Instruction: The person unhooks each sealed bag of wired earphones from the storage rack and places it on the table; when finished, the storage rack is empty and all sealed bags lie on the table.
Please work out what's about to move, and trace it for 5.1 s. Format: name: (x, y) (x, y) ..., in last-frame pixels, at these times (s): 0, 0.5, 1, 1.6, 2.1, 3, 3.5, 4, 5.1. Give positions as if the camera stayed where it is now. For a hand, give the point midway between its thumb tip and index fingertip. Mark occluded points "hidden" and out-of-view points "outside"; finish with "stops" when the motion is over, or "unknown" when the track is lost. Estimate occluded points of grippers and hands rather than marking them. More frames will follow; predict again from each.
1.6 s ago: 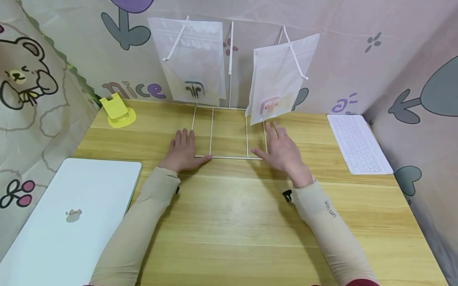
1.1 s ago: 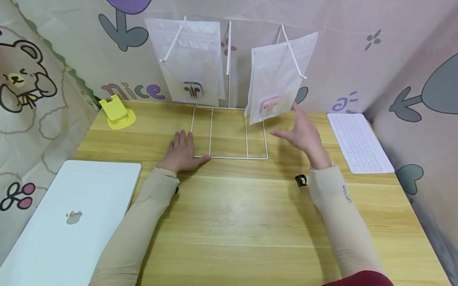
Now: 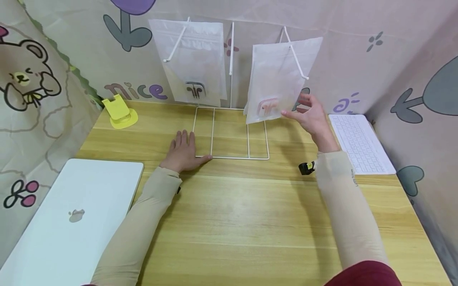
white bag of pink earphones: (279, 80) (282, 77) (286, 82) (293, 95) (298, 109) (319, 127) (326, 140) (313, 146) (301, 140)
right hand: (288, 102) (289, 104) (293, 106) (302, 121) (316, 136) (343, 155) (350, 158) (334, 152) (319, 146)

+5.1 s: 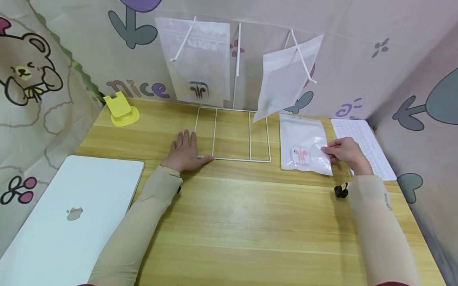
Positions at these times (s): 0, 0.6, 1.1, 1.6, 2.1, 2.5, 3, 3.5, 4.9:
white bag of light blue earphones: (286, 79) (286, 79) (286, 79) (286, 79) (284, 79) (287, 76) (293, 88) (301, 109) (307, 142)
right hand: (322, 150) (324, 148) (318, 125) (301, 91) (294, 93) (296, 95) (306, 108) (318, 125) (334, 162)

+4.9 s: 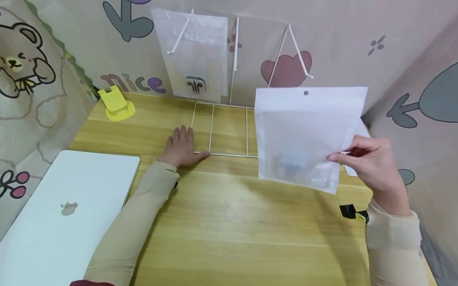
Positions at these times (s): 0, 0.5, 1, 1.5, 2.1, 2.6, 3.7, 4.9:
white bag of light blue earphones: (304, 138) (292, 172) (296, 190) (299, 208) (305, 209) (311, 207) (311, 211) (311, 211)
right hand: (330, 157) (312, 184) (317, 198) (320, 212) (323, 210) (331, 206) (314, 172) (261, 142)

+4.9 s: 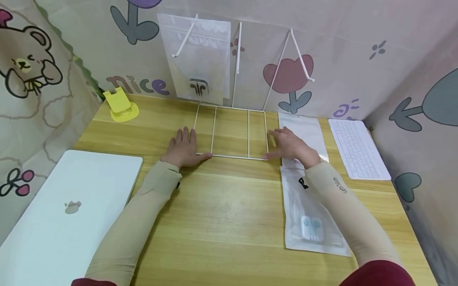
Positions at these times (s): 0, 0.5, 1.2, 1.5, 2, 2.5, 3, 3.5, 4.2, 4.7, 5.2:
white bag of black earphones: (197, 60) (197, 60) (197, 60) (197, 60) (197, 60) (197, 62) (199, 63) (196, 66) (194, 75) (192, 81) (190, 84)

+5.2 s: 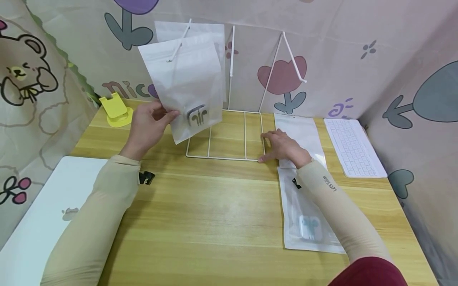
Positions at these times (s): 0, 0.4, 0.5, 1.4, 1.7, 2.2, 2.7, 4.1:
white bag of black earphones: (185, 87) (182, 93) (181, 94) (179, 98) (179, 99) (179, 98) (175, 100) (228, 154)
left hand: (172, 109) (168, 116) (167, 117) (160, 123) (158, 122) (154, 123) (151, 124) (198, 171)

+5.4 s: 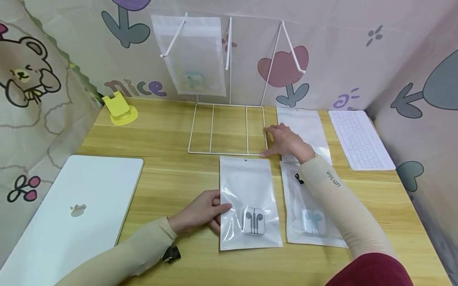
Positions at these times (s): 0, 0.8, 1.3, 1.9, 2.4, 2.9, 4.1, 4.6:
white bag of mint green earphones: (192, 56) (192, 56) (192, 56) (192, 56) (192, 56) (191, 57) (189, 63) (187, 72)
left hand: (228, 210) (228, 209) (217, 200) (193, 136) (173, 93) (165, 68) (168, 75) (164, 87)

